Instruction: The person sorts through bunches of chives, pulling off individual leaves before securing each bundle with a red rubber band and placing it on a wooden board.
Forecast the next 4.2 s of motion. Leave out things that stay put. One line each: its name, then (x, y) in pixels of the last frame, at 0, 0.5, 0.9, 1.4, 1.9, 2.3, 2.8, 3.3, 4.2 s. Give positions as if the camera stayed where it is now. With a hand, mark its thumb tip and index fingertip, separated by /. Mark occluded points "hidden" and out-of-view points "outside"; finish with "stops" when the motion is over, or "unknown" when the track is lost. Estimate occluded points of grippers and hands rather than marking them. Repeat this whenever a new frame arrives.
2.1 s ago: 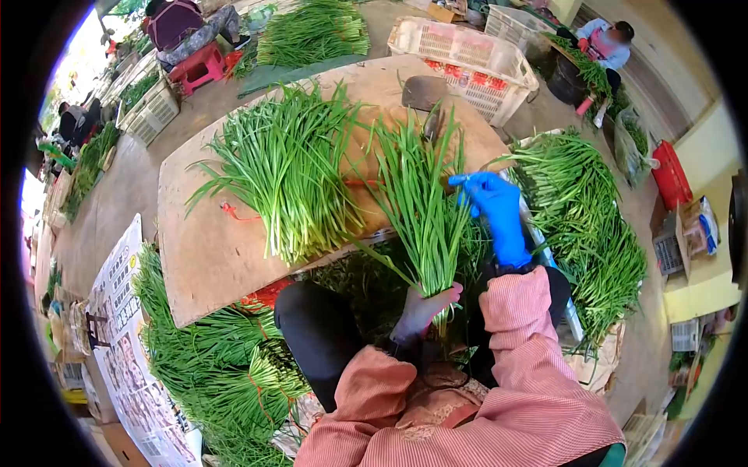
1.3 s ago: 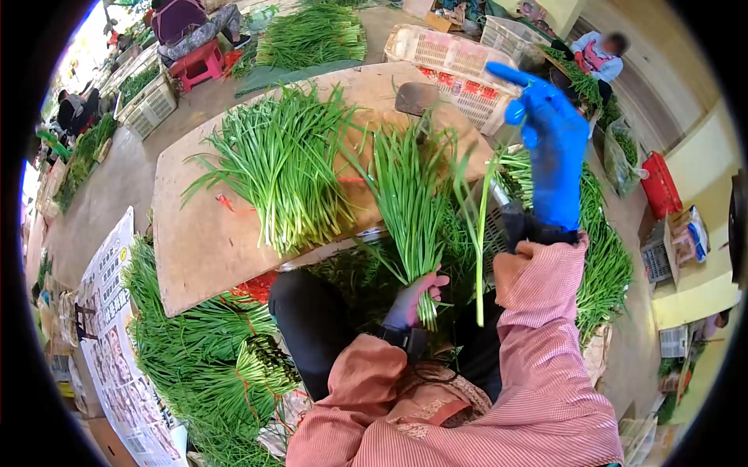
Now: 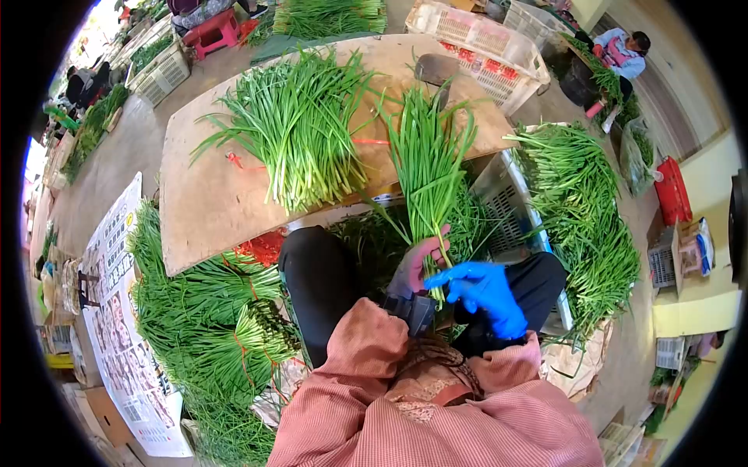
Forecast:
bunch of green chives: (427, 187) (427, 168) (434, 188) (494, 216) (530, 222) (498, 224) (496, 229) (474, 215) (279, 292)
left hand: (436, 237)/(447, 227) (448, 251)/(448, 237) (443, 257)/(441, 244) (476, 294)/(468, 258) (457, 278)/(453, 248) (466, 245)/(473, 231) (495, 254)/(486, 227) (508, 228)/(508, 205) (256, 308)/(250, 291)
right hand: (460, 278)/(447, 273) (464, 236)/(437, 218) (355, 322)/(350, 308) (471, 255)/(474, 238) (509, 251)/(505, 229) (481, 265)/(481, 247) (466, 262)/(468, 250) (443, 310)/(434, 294) (487, 245)/(480, 251)

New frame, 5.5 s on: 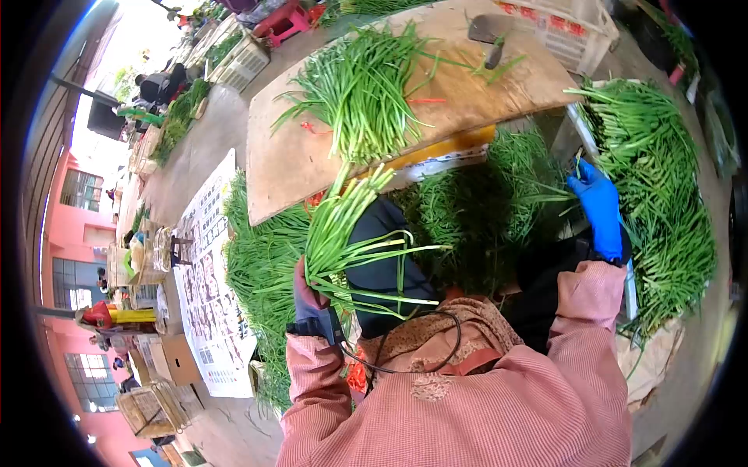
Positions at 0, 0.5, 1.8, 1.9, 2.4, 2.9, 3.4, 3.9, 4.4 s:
bunch of green chives: (327, 251) (329, 258) (337, 259) (339, 258) (346, 252) (352, 249) stops
left hand: (305, 257)/(317, 251) (318, 265)/(316, 250) (303, 256)/(315, 249) (304, 256)/(316, 248) (312, 256)/(305, 244) (320, 252)/(314, 242) stops
right hand: (570, 176)/(576, 162) (377, 205)/(379, 185) (489, 166)/(479, 169) (502, 177)/(495, 172) (432, 232)/(438, 237) (438, 183)/(442, 154) (447, 168)/(441, 157) (447, 173)/(442, 172) (487, 165)/(484, 154)

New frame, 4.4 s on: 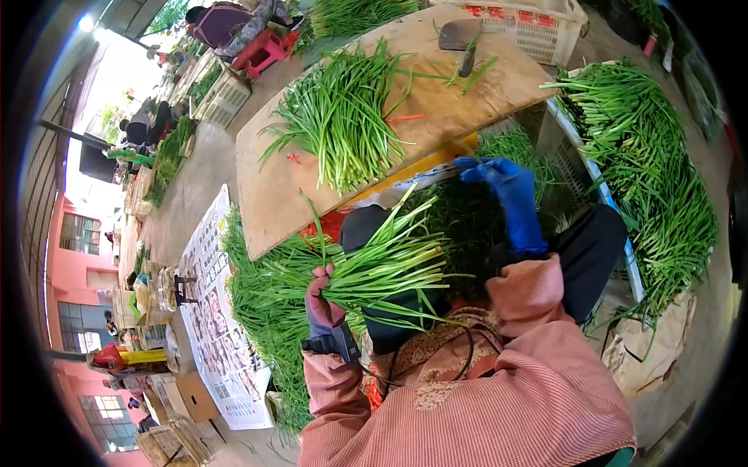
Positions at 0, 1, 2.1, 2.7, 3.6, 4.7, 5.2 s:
bunch of green chives: (353, 278) (357, 272) (350, 274) (345, 281) (335, 287) (349, 293) (354, 293)
left hand: (323, 278)/(318, 269) (326, 274)/(321, 264) (323, 281)/(321, 273) (315, 282)/(311, 272) (307, 285)/(301, 274) (327, 292)/(315, 280) (327, 296)/(317, 282)
right hand: (471, 175)/(467, 165) (444, 220)/(444, 215) (464, 225)/(466, 222) (418, 220)/(420, 218) (399, 245)/(400, 236) (396, 233)/(403, 228) (439, 209)/(443, 203)

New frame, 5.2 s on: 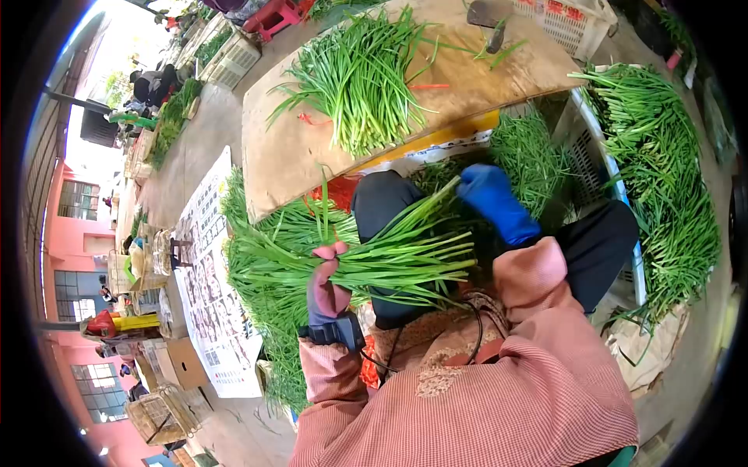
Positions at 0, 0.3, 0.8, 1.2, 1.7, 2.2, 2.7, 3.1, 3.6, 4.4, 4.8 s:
bunch of green chives: (362, 264) (358, 261) (352, 258) (354, 259) (356, 261) (356, 260) (359, 257) (359, 253) (360, 251) (354, 243) (355, 243)
right hand: (457, 183)/(462, 177) (555, 165)/(565, 180) (436, 245)/(459, 245) (423, 250)/(433, 253) (423, 253)/(423, 247) (411, 243)/(410, 243) (471, 220)/(466, 222) (516, 209)/(508, 213) (446, 214)/(448, 221) (400, 269)/(386, 255) (475, 241)/(479, 244)

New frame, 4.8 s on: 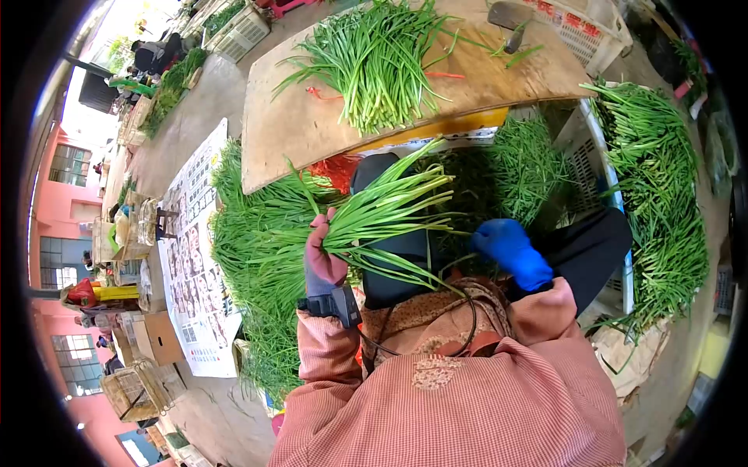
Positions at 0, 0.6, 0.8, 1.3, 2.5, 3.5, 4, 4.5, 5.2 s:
left hand: (325, 232)/(321, 218) (325, 229)/(324, 211) (325, 229)/(324, 211) (327, 226)/(324, 208) (311, 222)/(311, 208) (321, 229)/(325, 211) (334, 229)/(335, 219) (338, 230)/(339, 215) (330, 231)/(335, 213)
right hand: (475, 232)/(478, 235) (446, 245)/(448, 241) (481, 191)/(478, 194) (477, 189)/(472, 194) (421, 268)/(429, 269) (431, 302)/(432, 303) (437, 268)/(441, 279) (421, 252)/(417, 265) (531, 212)/(526, 201)

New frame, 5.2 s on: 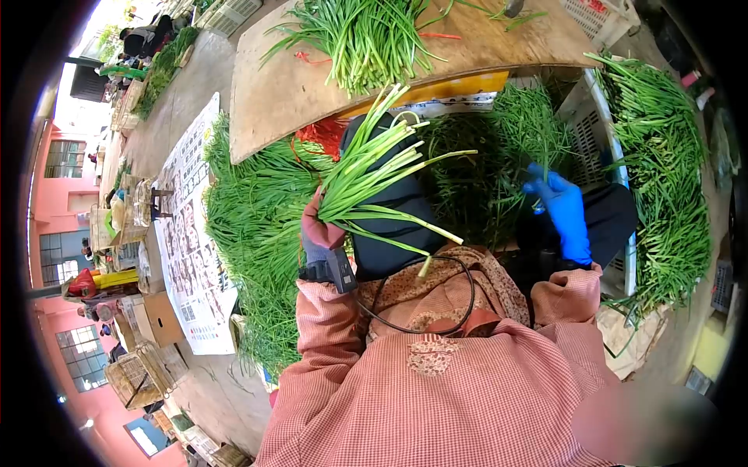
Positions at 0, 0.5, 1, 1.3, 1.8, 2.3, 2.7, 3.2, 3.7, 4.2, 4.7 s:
bunch of green chives: (341, 196) (338, 196) (334, 197) (294, 206) (487, 42) (500, 34) (454, 66) (458, 65) (452, 62) (463, 64) (468, 68)
right hand: (532, 180)/(527, 169) (425, 251)/(433, 246) (519, 189)/(526, 183) (437, 160)/(442, 100) (443, 97)/(430, 84) (478, 45)/(458, 57) (508, 98)/(503, 95) (554, 117)/(539, 129) (547, 179)/(557, 163) (469, 196)/(469, 208) (507, 168)/(507, 186)

